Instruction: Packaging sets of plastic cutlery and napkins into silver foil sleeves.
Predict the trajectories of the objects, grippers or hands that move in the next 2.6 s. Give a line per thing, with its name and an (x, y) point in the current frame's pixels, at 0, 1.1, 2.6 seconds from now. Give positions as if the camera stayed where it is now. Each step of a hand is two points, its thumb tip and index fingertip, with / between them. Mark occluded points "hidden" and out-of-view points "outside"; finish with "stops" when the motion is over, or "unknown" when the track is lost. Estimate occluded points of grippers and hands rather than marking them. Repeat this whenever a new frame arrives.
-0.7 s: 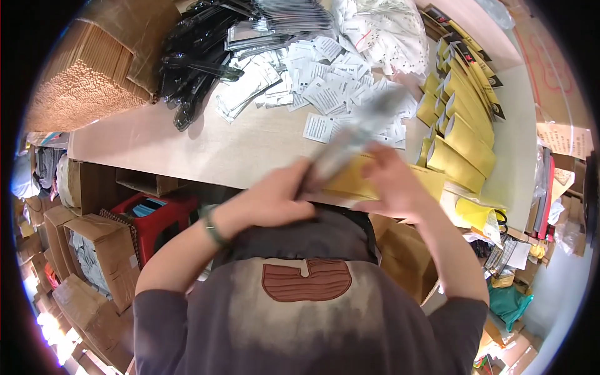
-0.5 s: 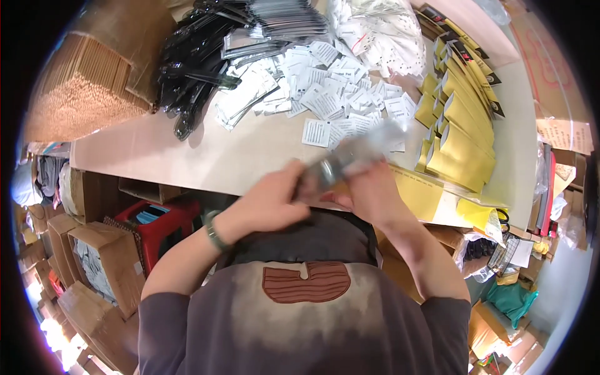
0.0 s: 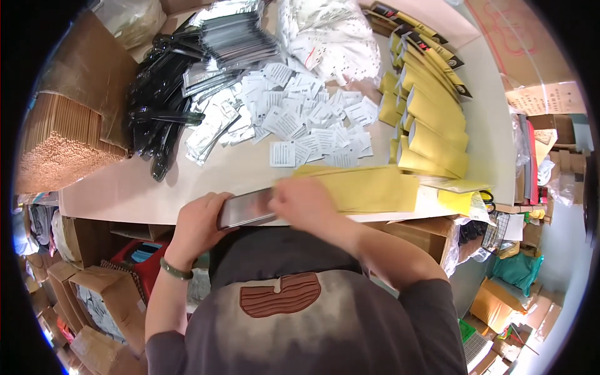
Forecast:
silver foil sleeve: (261, 206) (247, 202) (247, 202)
yellow paper envelope: (356, 190) (325, 194) (325, 194)
left hand: (232, 230)/(227, 197) (175, 137)/(176, 123) (181, 136)/(188, 142)
right hand: (281, 193)/(288, 192) (360, 106)/(361, 100) (234, 139)/(230, 133)

